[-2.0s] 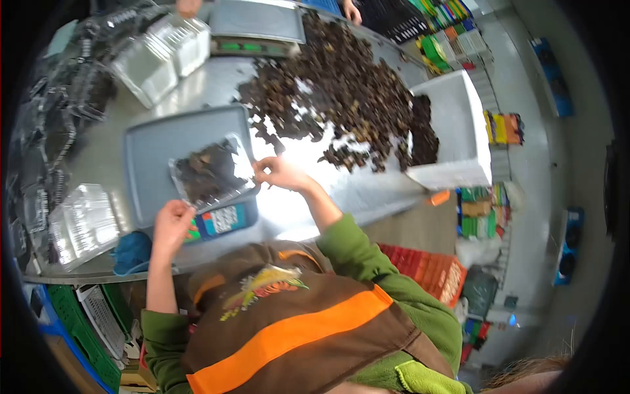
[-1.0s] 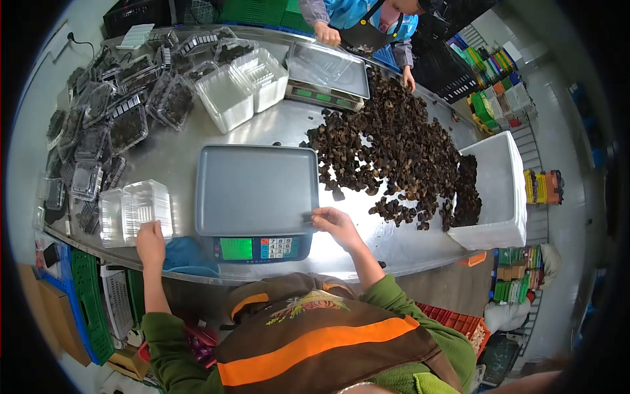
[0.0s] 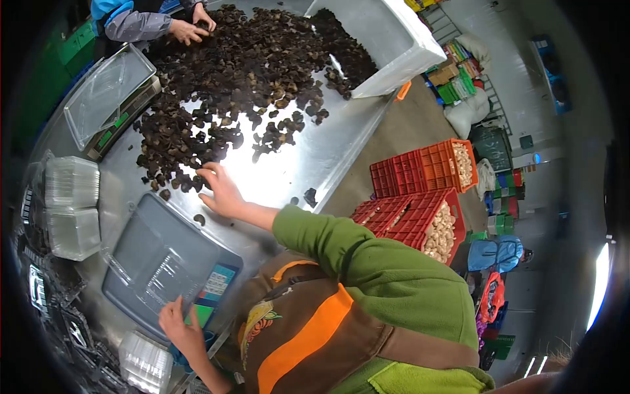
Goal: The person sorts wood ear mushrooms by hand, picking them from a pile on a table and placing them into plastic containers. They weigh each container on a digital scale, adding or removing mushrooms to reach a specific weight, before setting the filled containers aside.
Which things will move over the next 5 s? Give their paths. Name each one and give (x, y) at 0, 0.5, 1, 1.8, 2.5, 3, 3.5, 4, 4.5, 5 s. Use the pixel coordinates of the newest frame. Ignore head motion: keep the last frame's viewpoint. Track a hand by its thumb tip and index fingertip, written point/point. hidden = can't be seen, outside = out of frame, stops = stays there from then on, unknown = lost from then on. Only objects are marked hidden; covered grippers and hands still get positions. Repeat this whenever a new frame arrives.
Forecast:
clear plastic clamshell container: (153, 273) (156, 255) (156, 255) (156, 255) (156, 255) (154, 269) (159, 270) (164, 268) stops
handful of wood ear mushrooms: hidden hidden hidden (254, 139) (228, 130) (217, 143) (165, 284) (170, 270) stops
left hand: (187, 311)/(177, 300) (136, 182)/(125, 168) (194, 182)/(181, 150) (245, 147)/(227, 119) (226, 154)/(212, 128) (153, 299)/(132, 297) (168, 306)/(146, 299) (161, 315)/(143, 310) (147, 330)/(136, 325) (150, 330)/(139, 326)
right hand: (203, 196)/(200, 173) (158, 175)/(146, 164) (283, 118)/(282, 96) (273, 138)/(259, 99) (233, 138)/(224, 118) (213, 161)/(210, 150) (187, 293)/(166, 295) (185, 221)/(175, 206) (287, 208)/(300, 187) (226, 233)/(225, 224)

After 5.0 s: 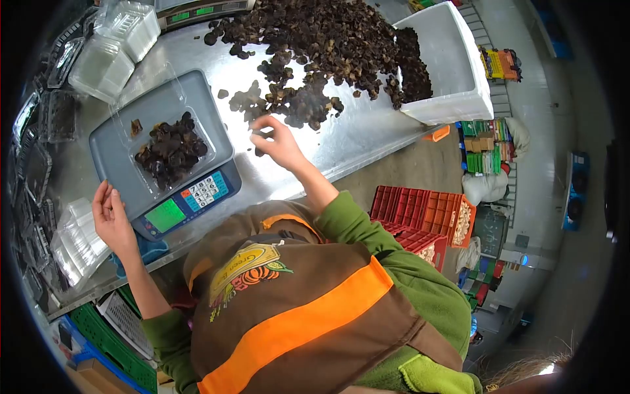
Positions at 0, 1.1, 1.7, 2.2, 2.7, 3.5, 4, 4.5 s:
clear plastic clamshell container: (165, 146) (176, 152) (171, 134) (35, 171) stops
clear plastic clamshell container: hidden (82, 242) (82, 242) (82, 242) (81, 238) (133, 157) hidden hidden
handful of wood ear mushrooms: (171, 151) (173, 151) (152, 144) (19, 187) hidden hidden hidden hidden
left hand: (114, 192)/(105, 182) (150, 195)/(149, 180) (130, 182)/(135, 185) (36, 201)/(30, 198) (91, 243)/(89, 248) (172, 194)/(163, 178) (284, 115)/(282, 78) (288, 118)/(275, 83)
right hand: (252, 138)/(255, 131) (216, 132)/(216, 128) (195, 151)/(197, 141) (186, 166)/(184, 156) (212, 158)/(211, 153) (314, 137)/(341, 117) (342, 86)/(355, 79) (345, 64)/(350, 64)

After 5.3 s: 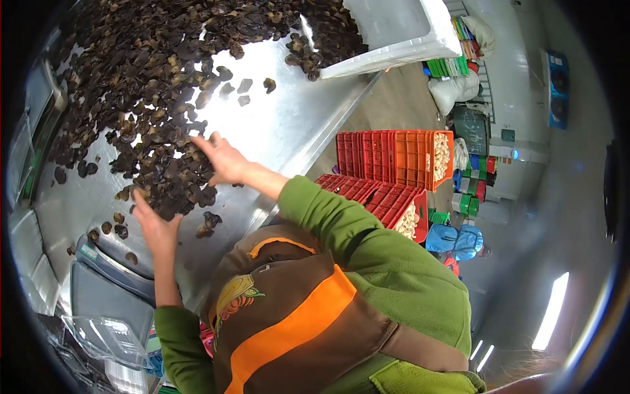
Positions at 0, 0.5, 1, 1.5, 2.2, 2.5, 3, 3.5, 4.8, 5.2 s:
clear plastic clamshell container: (106, 340) (106, 340) (106, 340) (106, 340) (106, 340) (106, 340) (106, 340) (106, 324) (107, 321) (118, 340)
handful of wood ear mushrooms: (177, 185) (181, 210) (114, 334) stops
left hand: (175, 218)/(135, 191) (187, 236)/(158, 208) (133, 363)/(105, 361) (130, 374)/(110, 370) (114, 381)/(105, 378) (112, 377)/(103, 371) (108, 372)/(99, 365) (89, 348)/(82, 346) (80, 362)/(77, 350) (134, 376)/(125, 372)
right hand: (215, 183)/(198, 138) (186, 235)/(166, 202) (132, 363)/(102, 352) (120, 354)/(105, 351) (210, 223)/(217, 201) (225, 231)/(236, 216) (198, 277)/(189, 266) (149, 309)/(144, 304) (126, 251)/(121, 236) (125, 333)/(119, 316)

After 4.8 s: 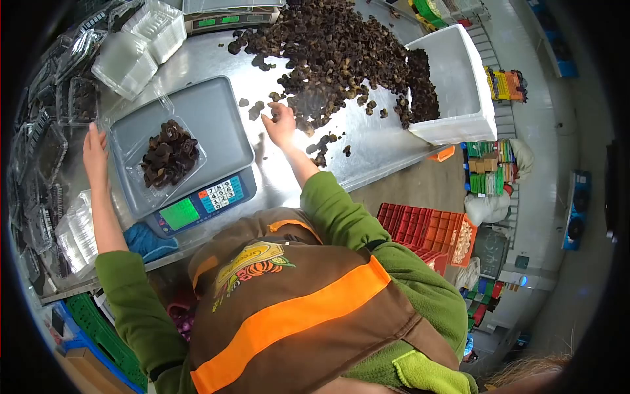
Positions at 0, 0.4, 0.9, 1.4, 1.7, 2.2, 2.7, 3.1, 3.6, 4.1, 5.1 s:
clear plastic clamshell container: (162, 151) (175, 155) (169, 153) (170, 150) (132, 138) (50, 153) stops
clear plastic clamshell container: hidden hidden (89, 231) (89, 231) (89, 231) (88, 229) (54, 225) (141, 146) (160, 147) stops
handful of wood ear mushrooms: (169, 155) (174, 154) (168, 151) (166, 149) (123, 141) (44, 157) hidden hidden hidden hidden hidden
handful of wood ear mushrooms: hidden hidden hidden hidden hidden hidden hidden hidden hidden (305, 107) (275, 117)
left hand: (92, 127)/(91, 133) (141, 196)/(137, 183) (146, 196)/(152, 196) (146, 192)/(150, 194) (89, 187)/(95, 183) (96, 228)/(92, 230) (76, 233)/(75, 243) (177, 172)/(171, 168) (295, 140)/(285, 107) (306, 119)/(299, 83) (292, 123)/(284, 89)
right hand: (263, 117)/(270, 105) (216, 142)/(213, 137) (202, 163)/(209, 165) (203, 154)/(206, 161) (185, 167)/(186, 163) (230, 164)/(228, 159) (271, 184)/(269, 177) (314, 172)/(341, 155) (326, 116)/(342, 96) (351, 107)/(359, 84) (294, 126)/(293, 91)

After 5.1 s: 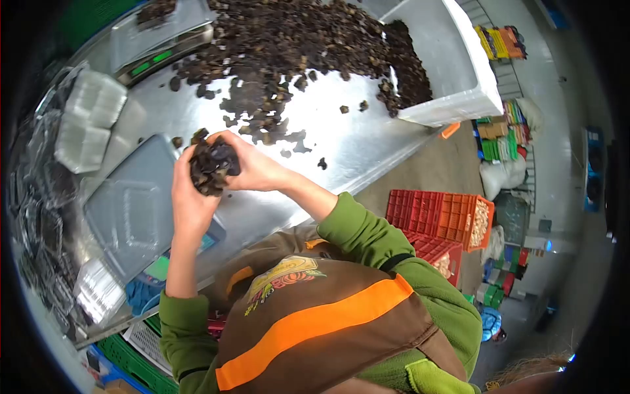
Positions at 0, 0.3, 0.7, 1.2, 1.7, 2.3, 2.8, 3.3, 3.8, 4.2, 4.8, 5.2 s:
handful of wood ear mushrooms: (213, 165) (135, 218) (135, 221) (133, 221) (133, 221) (133, 221) (133, 221) (133, 221) (133, 221) (133, 221) (133, 221) (135, 213)
left hand: (218, 180)/(196, 147) (142, 235)/(113, 214) (127, 247)/(110, 226) (117, 246)/(112, 235) (104, 252)/(105, 242) (99, 283)/(97, 273) (103, 281)/(101, 271) (99, 280)/(96, 270) (102, 286)/(98, 277) (121, 265)/(116, 259) (131, 254)/(119, 250) (81, 253)/(91, 243)
right hand: (221, 182)/(211, 142) (148, 234)/(123, 206) (129, 222)/(115, 213) (220, 120)/(230, 111) (196, 158)/(194, 150) (167, 188)/(170, 170) (139, 187)/(139, 172) (199, 170)/(195, 161) (195, 157)/(192, 149) (190, 151)/(183, 144) (120, 221)/(115, 211) (123, 191)/(119, 179)

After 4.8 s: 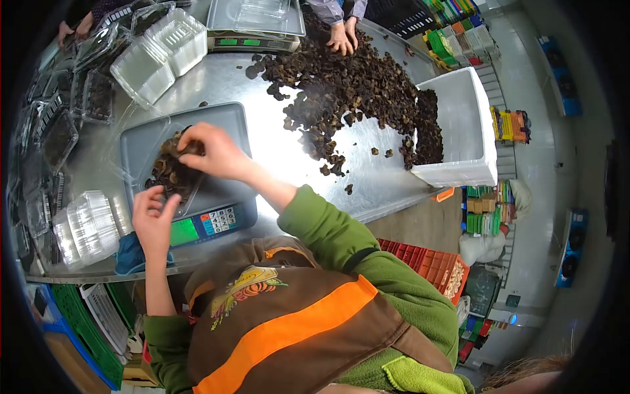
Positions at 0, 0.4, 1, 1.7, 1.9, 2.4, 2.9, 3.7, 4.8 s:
clear plastic clamshell container: (167, 165) (167, 162) (184, 166) (171, 155) (71, 100) (54, 141) hidden hidden hidden
clear plastic clamshell container: hidden hidden (84, 230) (84, 230) (84, 230) (85, 228) (48, 193) (177, 159) (177, 159)
handful of wood ear mushrooms: (176, 168) (179, 165) (184, 164) (172, 154) (72, 100) (54, 141) hidden hidden hidden
handful of wood ear mushrooms: hidden hidden hidden hidden hidden hidden hidden (321, 135) (288, 125)
left hand: (173, 198)/(158, 188) (106, 172)/(114, 171) (159, 201)/(152, 187) (142, 196)/(148, 199) (52, 160)/(60, 153) (108, 235)/(105, 238) (74, 215)/(74, 218) (291, 143)/(288, 116) (284, 142)/(289, 109)
right hand: (187, 158)/(186, 145) (196, 133)/(196, 121) (217, 132)/(209, 128) (205, 155)/(206, 150) (162, 162)/(160, 146) (241, 178)/(239, 172) (285, 180)/(282, 173) (358, 133)/(368, 120) (292, 144)/(296, 103)

